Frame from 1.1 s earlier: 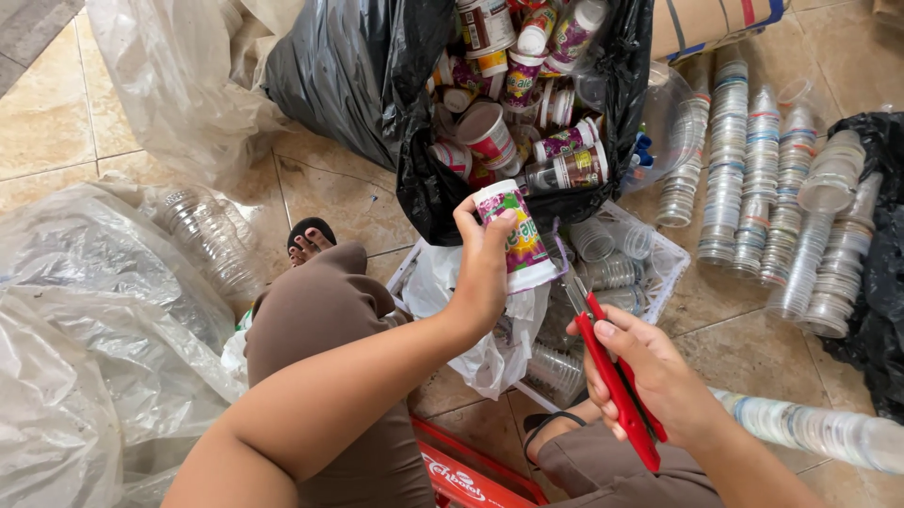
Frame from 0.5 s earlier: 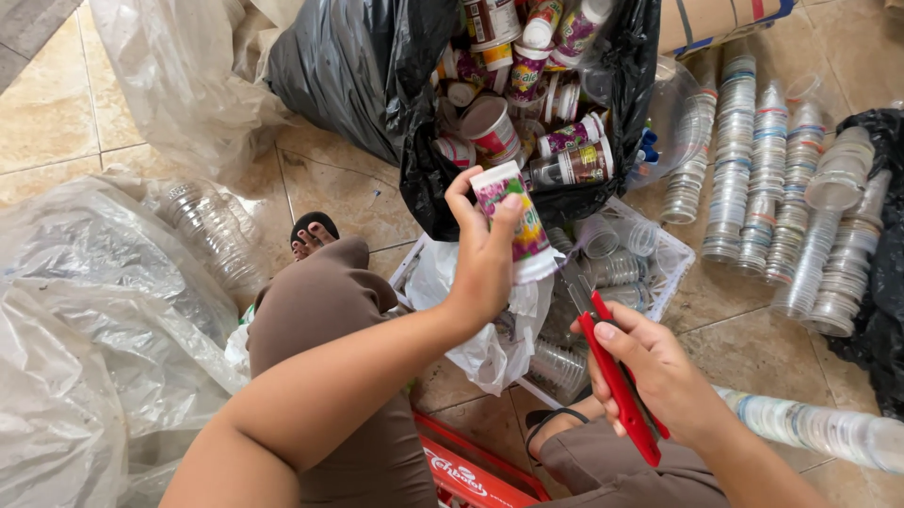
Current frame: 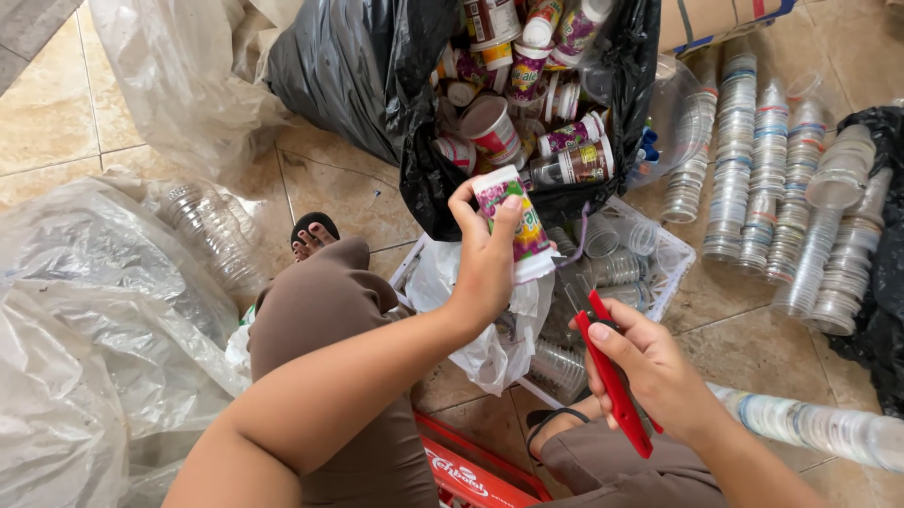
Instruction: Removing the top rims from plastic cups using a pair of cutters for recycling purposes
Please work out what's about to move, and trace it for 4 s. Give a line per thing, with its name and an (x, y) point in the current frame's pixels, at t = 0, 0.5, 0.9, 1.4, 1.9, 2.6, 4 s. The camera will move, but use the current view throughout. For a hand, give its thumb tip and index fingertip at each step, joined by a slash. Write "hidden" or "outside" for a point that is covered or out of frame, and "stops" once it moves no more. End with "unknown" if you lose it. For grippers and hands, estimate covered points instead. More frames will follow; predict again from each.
purple printed plastic cup: (513, 226) (521, 237) (537, 245) (519, 227) (512, 225) (522, 251) (403, 318)
red-handled cutters: (607, 360) (608, 355) (621, 348) (618, 364) (612, 362) (648, 348) (604, 325)
left hand: (512, 203)/(490, 182) (517, 217)/(496, 201) (536, 229)/(540, 220) (531, 211)/(512, 190) (524, 205)/(506, 182) (518, 217)/(526, 215) (410, 325)/(397, 292)
right hand: (601, 327)/(575, 322) (598, 325)/(575, 319) (618, 313)/(586, 316) (614, 319)/(578, 330) (609, 322)/(575, 329) (652, 305)/(612, 295) (568, 309)/(569, 292)

